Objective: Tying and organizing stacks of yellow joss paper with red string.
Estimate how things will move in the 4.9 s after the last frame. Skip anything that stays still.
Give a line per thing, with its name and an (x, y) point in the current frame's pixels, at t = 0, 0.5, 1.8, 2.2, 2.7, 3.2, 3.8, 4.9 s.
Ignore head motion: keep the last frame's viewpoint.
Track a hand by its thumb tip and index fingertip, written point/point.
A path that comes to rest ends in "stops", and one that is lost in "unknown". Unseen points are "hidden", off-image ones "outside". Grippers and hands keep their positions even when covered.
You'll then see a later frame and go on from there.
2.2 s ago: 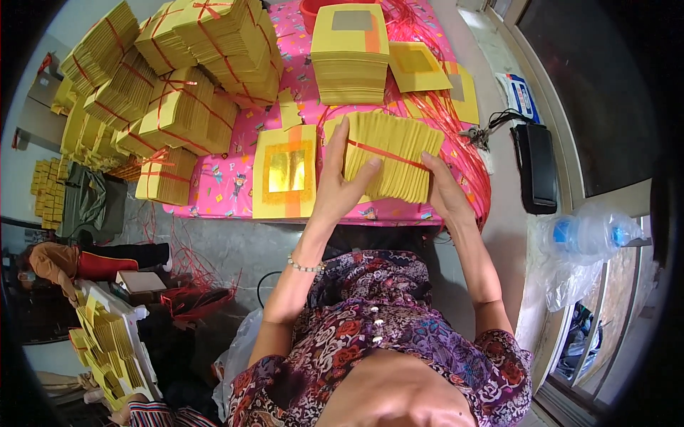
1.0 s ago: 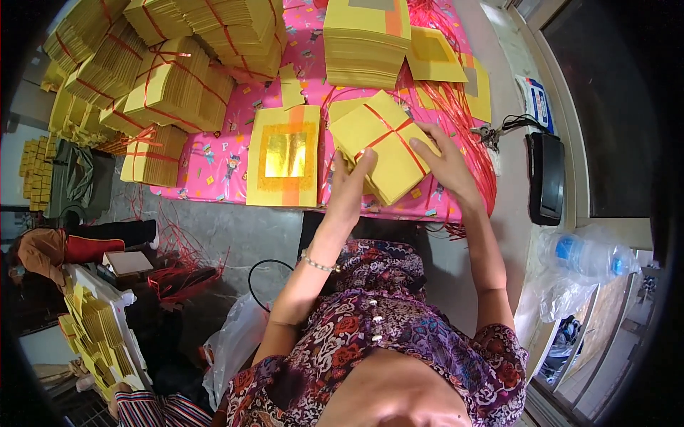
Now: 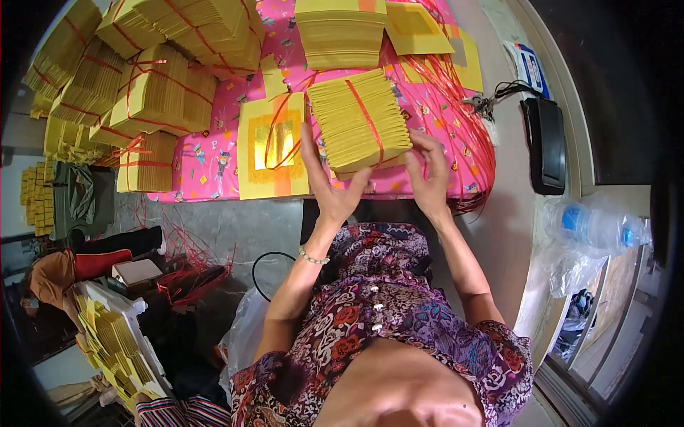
bundle of folded yellow joss paper tied with red string: (359, 122) (362, 119) (356, 114) (354, 121) (352, 140) (346, 137) (243, 163) (105, 181)
left hand: (368, 167)/(306, 129) (344, 144)/(314, 121) (365, 148)/(310, 117) (375, 174)/(320, 112) (351, 139)/(330, 118) (348, 139)/(338, 131) (266, 172)/(261, 143) (94, 192)/(102, 175)
right hand: (404, 156)/(410, 136) (405, 150)/(412, 142) (379, 158)/(406, 124) (380, 169)/(394, 126) (390, 124)/(392, 113) (401, 138)/(395, 124) (331, 171)/(340, 118) (273, 182)/(266, 161)

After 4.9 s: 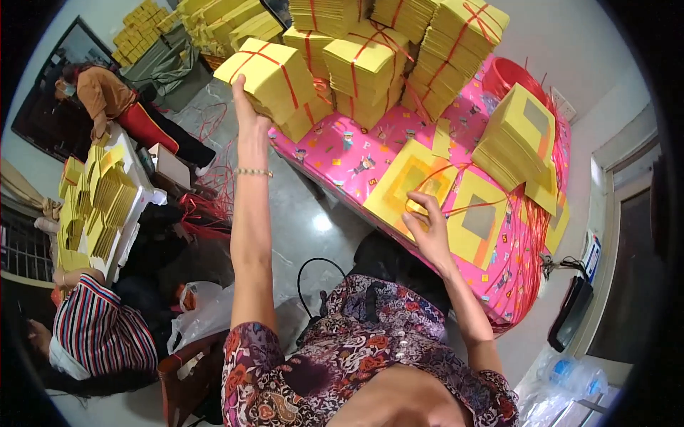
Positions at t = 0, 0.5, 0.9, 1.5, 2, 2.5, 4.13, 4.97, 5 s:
bundle of folded yellow joss paper tied with red string: (267, 80) (281, 73) (285, 75) stops
loose length of red string: (444, 173) (444, 173) (444, 173) (444, 173) (443, 197) (453, 159) (428, 173) stops
left hand: (240, 75)/(253, 71) (249, 65)/(262, 64) (243, 66)/(261, 71) (394, 195)/(393, 173) (436, 211)/(437, 201) (434, 155)/(436, 144) (441, 260)/(449, 249) (452, 251)/(460, 246) (451, 249)/(460, 244)
right hand: (405, 215)/(410, 196) (448, 253)/(453, 239) (450, 259)/(454, 247) (465, 259)/(477, 237) (461, 262)/(471, 242) (460, 258)/(468, 245) (474, 263)/(473, 265) (476, 261)/(482, 252) (476, 260)/(482, 250)

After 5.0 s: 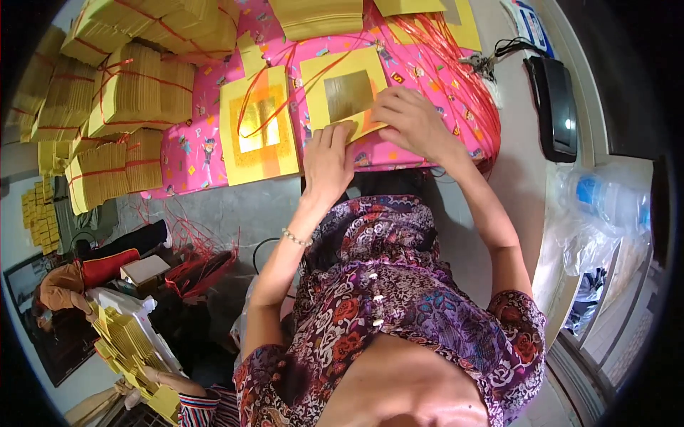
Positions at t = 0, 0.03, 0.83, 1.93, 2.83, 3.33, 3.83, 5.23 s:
thin sheaf of yellow joss paper with silver foil: (346, 96) (346, 96) (353, 94) (353, 105) (353, 112) (371, 125) (373, 121) (375, 116)
left hand: (349, 142)/(351, 130) (345, 141)/(348, 128) (305, 127)/(299, 112) (307, 126)/(295, 113) (317, 126)/(315, 103) (357, 126)/(359, 102) (362, 127)/(339, 96) (365, 111)/(363, 92)
right hand: (386, 129)/(381, 117) (382, 129)/(376, 116) (411, 85)/(408, 69) (407, 100)/(410, 82) (412, 80)/(398, 65) (382, 98)/(366, 96) (384, 125)/(388, 91) (385, 109)/(379, 95)

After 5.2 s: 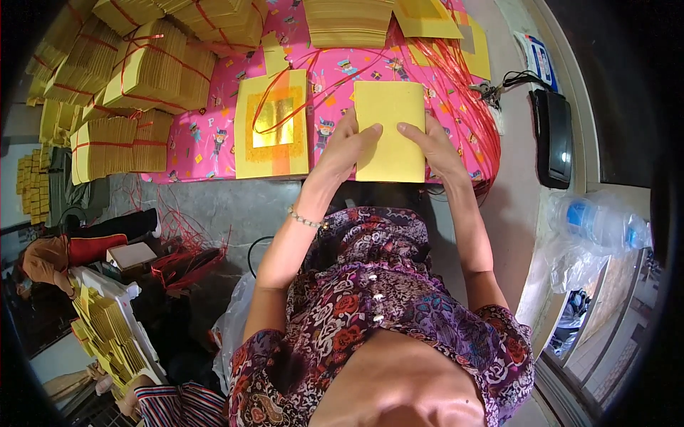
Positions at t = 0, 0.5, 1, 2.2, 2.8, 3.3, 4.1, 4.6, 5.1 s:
thin sheaf of yellow joss paper with silver foil: (390, 130) (392, 129) (383, 140) (372, 136) (367, 140) (378, 170) (444, 127) stops
loose length of red string: (278, 96) (278, 96) (278, 96) (278, 96) (278, 96) (278, 96) (290, 96) (306, 77) (342, 75)
left hand: (382, 124)/(382, 106) (382, 129)/(373, 100) (372, 135)/(367, 108) (356, 130)/(354, 111) (353, 134)/(345, 109) (368, 160)/(367, 137) (290, 127)/(280, 110) (298, 108)/(292, 108) (373, 105)/(371, 105)
right hand: (399, 125)/(394, 111) (400, 133)/(404, 103) (415, 108)/(407, 108) (392, 157)/(388, 163) (397, 153)/(393, 146) (409, 147)/(405, 149) (474, 134)/(480, 132) (429, 115)/(436, 96) (364, 96)/(346, 75)

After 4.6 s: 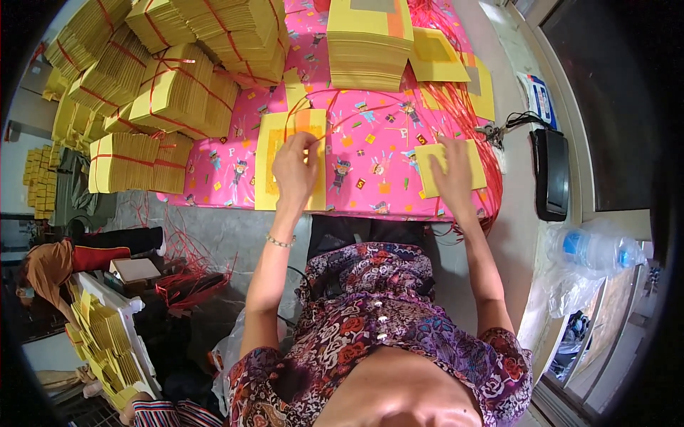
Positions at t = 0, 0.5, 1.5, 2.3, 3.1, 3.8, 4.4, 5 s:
loose length of red string: (326, 117) (358, 118) (455, 90) hidden hidden hidden hidden hidden
tall stack of yellow joss paper with silver foil: (369, 39) (369, 39) (369, 39) (367, 32) (378, 44) (377, 60) (375, 78) (374, 84)
left hand: (317, 146)/(312, 146) (387, 148)/(385, 148) (356, 177)/(355, 157) (307, 57)/(324, 64) (334, 56)/(351, 62) (330, 63)/(350, 70) (325, 81)/(345, 84) (322, 84)/(344, 86)
right hand: (435, 156)/(442, 138) (377, 137)/(361, 116) (477, 90)/(474, 88) (414, 42)/(397, 62) (414, 55)/(396, 67) (417, 69)/(395, 74) (419, 81)/(397, 85) (419, 76)/(393, 79)

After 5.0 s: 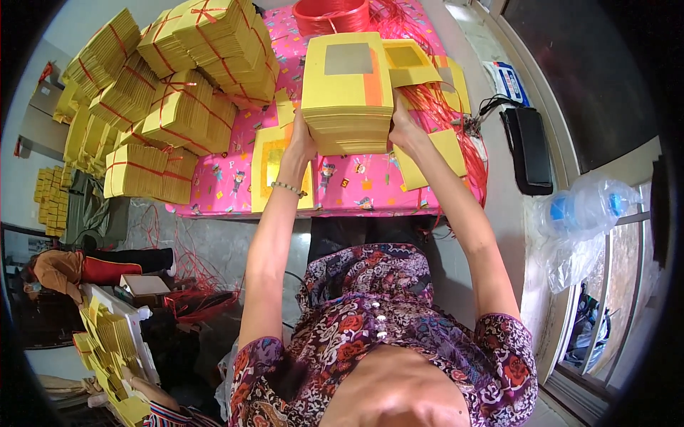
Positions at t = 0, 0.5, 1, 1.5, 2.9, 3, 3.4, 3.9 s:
tall stack of yellow joss paper with silver foil: (346, 92) (349, 105) (348, 115) stops
left hand: (305, 98)/(325, 100) (304, 114)/(325, 113) (303, 128)/(322, 123) (300, 143)/(319, 137) (340, 163)/(338, 143) (343, 163)/(341, 143) (351, 160)/(351, 141) (353, 159)/(351, 141)
right hand: (385, 79)/(366, 87) (390, 95)/(373, 102) (390, 109)/(376, 111) (391, 120)/(378, 118) (427, 151)/(430, 134) (425, 150)/(428, 132) (397, 157)/(398, 136) (398, 147)/(400, 140)

